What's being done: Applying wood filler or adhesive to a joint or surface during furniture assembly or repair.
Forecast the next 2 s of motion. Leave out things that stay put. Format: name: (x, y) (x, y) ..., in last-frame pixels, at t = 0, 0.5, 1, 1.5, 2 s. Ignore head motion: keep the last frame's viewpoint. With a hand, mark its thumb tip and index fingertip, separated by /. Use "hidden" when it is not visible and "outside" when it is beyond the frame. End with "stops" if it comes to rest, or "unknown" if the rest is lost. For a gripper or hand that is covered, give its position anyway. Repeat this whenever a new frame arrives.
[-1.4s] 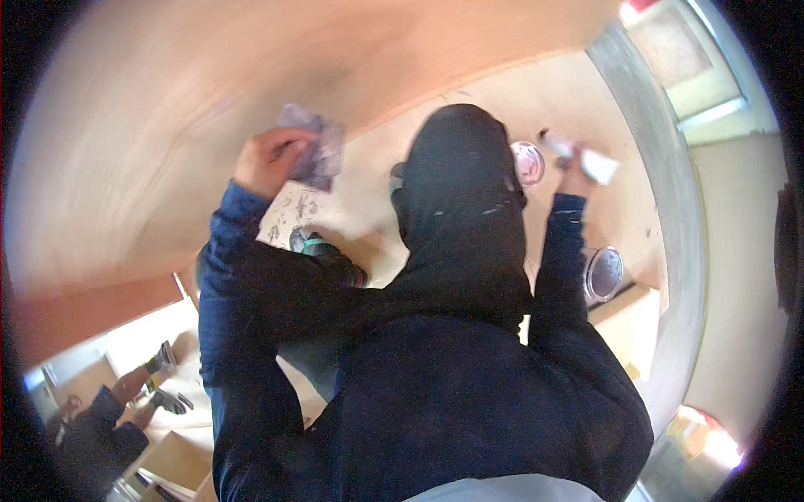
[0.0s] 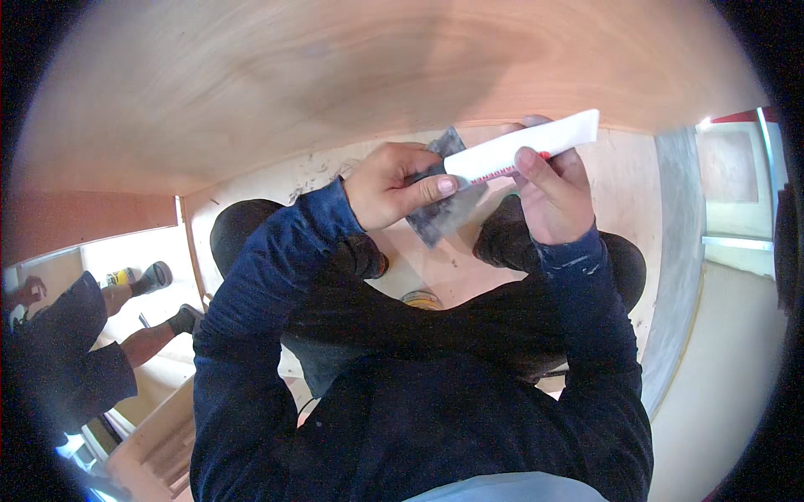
white hardener tube with black cap: (518, 148) (497, 134) (497, 140) stops
stained gray putty scrapers: (442, 188) (426, 162) (419, 141) stops
left hand: (455, 189)/(444, 176) (447, 187)/(426, 162) (446, 184)/(421, 149) (442, 185)/(418, 149) (449, 188)/(425, 153)
right hand: (524, 142)/(519, 118) (516, 120)/(509, 103) (504, 124)/(499, 108) (502, 124)/(498, 109) (516, 129)/(501, 118)

